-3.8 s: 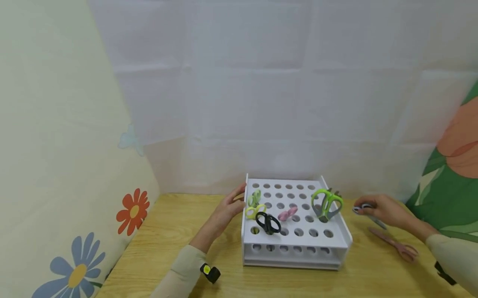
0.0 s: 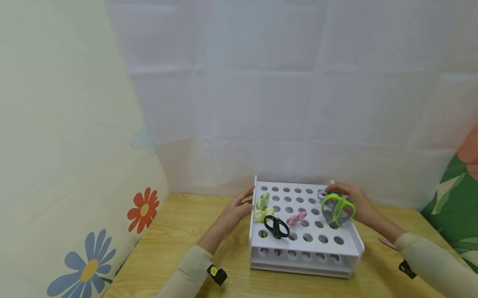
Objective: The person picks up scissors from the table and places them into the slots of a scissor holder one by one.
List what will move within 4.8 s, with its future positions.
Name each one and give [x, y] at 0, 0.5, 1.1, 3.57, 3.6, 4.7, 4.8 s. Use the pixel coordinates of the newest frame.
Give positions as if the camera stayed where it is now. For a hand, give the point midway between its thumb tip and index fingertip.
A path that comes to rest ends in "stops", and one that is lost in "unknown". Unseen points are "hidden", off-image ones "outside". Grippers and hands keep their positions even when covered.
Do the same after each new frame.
long pink scissors: [388, 244] [388, 244] [388, 244] hidden hidden [395, 260] [395, 261]
right hand: [321, 197] [325, 200] [337, 197] unknown

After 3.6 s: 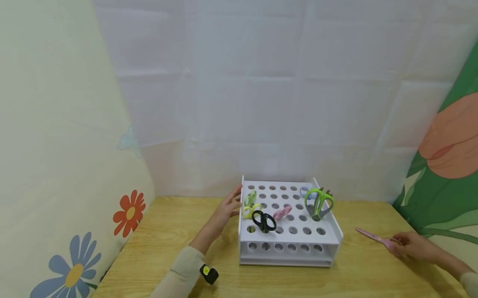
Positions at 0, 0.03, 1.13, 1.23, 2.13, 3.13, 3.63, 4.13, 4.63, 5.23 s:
long pink scissors: hidden hidden [370, 245] [370, 245] [365, 234] [375, 222] [378, 204] [362, 198] [333, 211] [317, 217]

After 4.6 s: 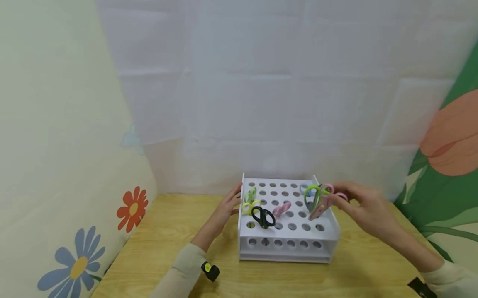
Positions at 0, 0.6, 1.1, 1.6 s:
long pink scissors: [325, 204] [313, 211] [308, 217] [307, 222]
right hand: [321, 195] [305, 204] [298, 214] [295, 222]

